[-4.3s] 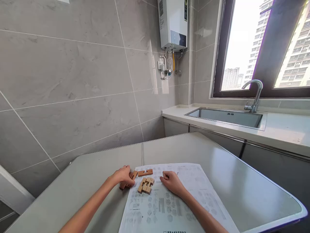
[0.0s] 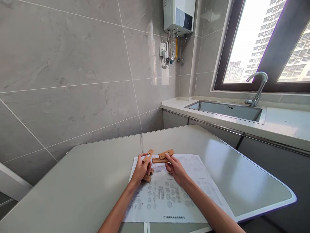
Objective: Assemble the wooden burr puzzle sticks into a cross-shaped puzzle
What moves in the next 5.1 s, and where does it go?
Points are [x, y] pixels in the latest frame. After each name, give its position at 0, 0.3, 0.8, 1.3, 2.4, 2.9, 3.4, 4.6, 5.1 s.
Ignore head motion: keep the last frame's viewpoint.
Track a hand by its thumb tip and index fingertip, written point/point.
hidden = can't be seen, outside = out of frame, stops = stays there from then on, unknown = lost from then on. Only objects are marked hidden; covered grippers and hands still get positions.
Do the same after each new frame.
reddish-brown notched wooden slat: [166, 154] [168, 154] [170, 154] [171, 153] [163, 152] [165, 152] [164, 152] [164, 154] [158, 156]
reddish-brown C-notched wooden slat: [149, 156] [153, 155] [156, 157] [154, 153] [150, 152] [153, 153] [153, 153] [156, 154] [155, 157]
left hand: [150, 158]/[148, 156] [153, 159]/[153, 163] [155, 158]/[153, 167] [151, 156]/[150, 164] [151, 157]/[150, 164] [153, 158]/[152, 164] [153, 157]/[153, 163] [156, 159]/[155, 165] [159, 161]/[160, 164]
right hand: [167, 154]/[166, 160] [168, 153]/[168, 160] [172, 152]/[172, 157] [171, 153]/[170, 156] [165, 155]/[161, 157] [167, 155]/[163, 149] [164, 158]/[164, 147] [164, 163]/[164, 148] [160, 167]/[157, 153]

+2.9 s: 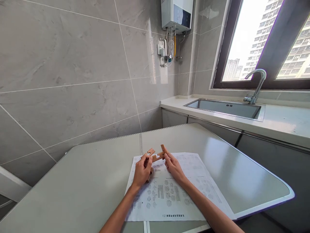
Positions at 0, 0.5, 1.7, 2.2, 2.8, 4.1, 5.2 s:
reddish-brown notched wooden slat: [164, 151] [163, 151] [163, 153] [157, 155] stops
brown slotted wooden slat: [157, 157] [156, 156] [158, 159] [164, 157] [161, 153] stops
reddish-brown C-notched wooden slat: [150, 153] [150, 153] [153, 154] [151, 157] [149, 155] [149, 160] [149, 155]
left hand: [152, 157]/[151, 164] [152, 157]/[152, 163] [155, 158]/[154, 164] [158, 160]/[159, 164] [155, 158]/[155, 164] [158, 161]/[157, 166] [156, 160]/[156, 163]
right hand: [165, 154]/[162, 148] [163, 157]/[163, 146] [164, 162]/[163, 148] [159, 167]/[156, 152] [159, 164]/[156, 151] [162, 162]/[157, 156] [161, 162]/[157, 156]

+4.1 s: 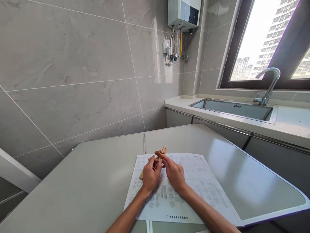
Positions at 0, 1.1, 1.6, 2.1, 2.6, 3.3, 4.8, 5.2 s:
reddish-brown notched wooden slat: [158, 154] [160, 154] [159, 154] [161, 161] [163, 168] [161, 164] [159, 166] [159, 167]
brown slotted wooden slat: [162, 152] [164, 152] [164, 152] [168, 161] [170, 175] [160, 173] stops
reddish-brown C-notched wooden slat: [153, 159] [153, 154] [152, 155] [163, 153] [164, 156] [165, 154] [162, 161] [162, 162]
left hand: [162, 161]/[161, 165] [160, 159]/[160, 162] [159, 158]/[159, 161] [157, 156]/[158, 164] [162, 160]/[163, 167] [159, 156]/[159, 165] stops
right hand: [166, 161]/[161, 155] [165, 161]/[161, 156] [164, 162]/[160, 152] [167, 156]/[164, 156] [167, 154]/[165, 158] [170, 154]/[168, 155] [167, 159]/[165, 159] [167, 159]/[165, 159]

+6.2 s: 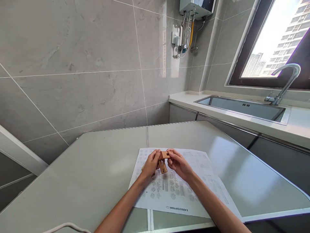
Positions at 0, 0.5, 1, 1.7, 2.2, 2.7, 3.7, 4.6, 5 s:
brown slotted wooden slat: [163, 166] [163, 166] [163, 167] [161, 166] [161, 166] [160, 167] [161, 167] [160, 170] [158, 172]
reddish-brown C-notched wooden slat: [165, 155] [165, 154] [164, 155] [159, 155] [156, 159] [155, 161] [156, 160] [155, 163] [154, 166]
left hand: [161, 149]/[162, 158] [161, 149]/[162, 158] [162, 150]/[162, 158] [161, 150]/[159, 157] [158, 149]/[163, 154] [158, 151]/[162, 156] [160, 152]/[165, 154] [160, 153]/[165, 157] [161, 156]/[162, 163]
right hand: [170, 153]/[167, 154] [169, 152]/[167, 155] [168, 153]/[166, 155] [166, 154]/[164, 155] [164, 158]/[162, 159] [164, 160]/[163, 161] [164, 160]/[162, 162] [164, 163]/[163, 166] [164, 167]/[166, 172]

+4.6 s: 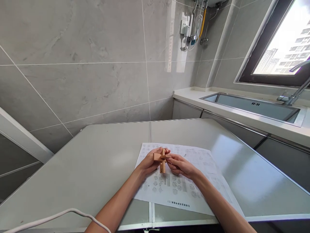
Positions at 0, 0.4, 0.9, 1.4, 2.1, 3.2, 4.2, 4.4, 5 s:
reddish-brown notched wooden slat: [166, 157] [166, 160] [166, 161] [165, 158] [186, 142] [200, 146] stops
brown slotted wooden slat: [163, 164] [161, 167] [161, 167] [162, 165] [185, 142] [200, 146] stops
reddish-brown C-notched wooden slat: [158, 157] [157, 160] [157, 161] [157, 159] [185, 143] [200, 146] stops
pale notched wooden stick: hidden hidden hidden hidden hidden [161, 167] [152, 152] [152, 146] [156, 148]
pale notched wooden stick: hidden hidden hidden hidden hidden [170, 165] [162, 155] [162, 156] [165, 156]
left hand: [163, 148]/[168, 152] [164, 151]/[165, 158] [163, 149]/[166, 156] [163, 147]/[167, 157] [162, 152]/[161, 152] [167, 157]/[165, 154] [158, 159]/[153, 149] [158, 150]/[153, 142] [161, 153]/[157, 144]
right hand: [167, 158]/[165, 161] [167, 162]/[168, 167] [167, 165]/[168, 169] [167, 164]/[167, 170] [183, 144]/[183, 147] [177, 146]/[178, 149] [164, 160]/[163, 155] [164, 158]/[165, 155] [167, 159]/[164, 154]

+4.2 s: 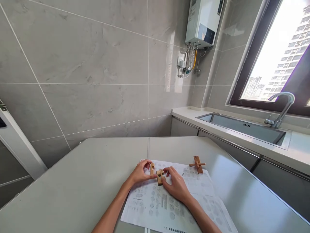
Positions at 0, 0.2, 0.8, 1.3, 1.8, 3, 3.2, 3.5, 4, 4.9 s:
pale notched wooden stick: [152, 169] [153, 163] [157, 166] [158, 166] [159, 166] [160, 167] [160, 168] [161, 169] [161, 170] [159, 173]
left hand: [158, 177]/[154, 166] [158, 168]/[153, 158] [162, 171]/[157, 161] [163, 172]/[158, 161] [163, 172]/[159, 161] [165, 175]/[161, 164] [165, 176]/[162, 165] [166, 178]/[163, 166] [166, 179]/[163, 167] [167, 180]/[163, 169]
right hand: [164, 178]/[163, 173] [164, 176]/[164, 173] [167, 177]/[164, 172] [167, 176]/[165, 173] [167, 174]/[165, 172] stops

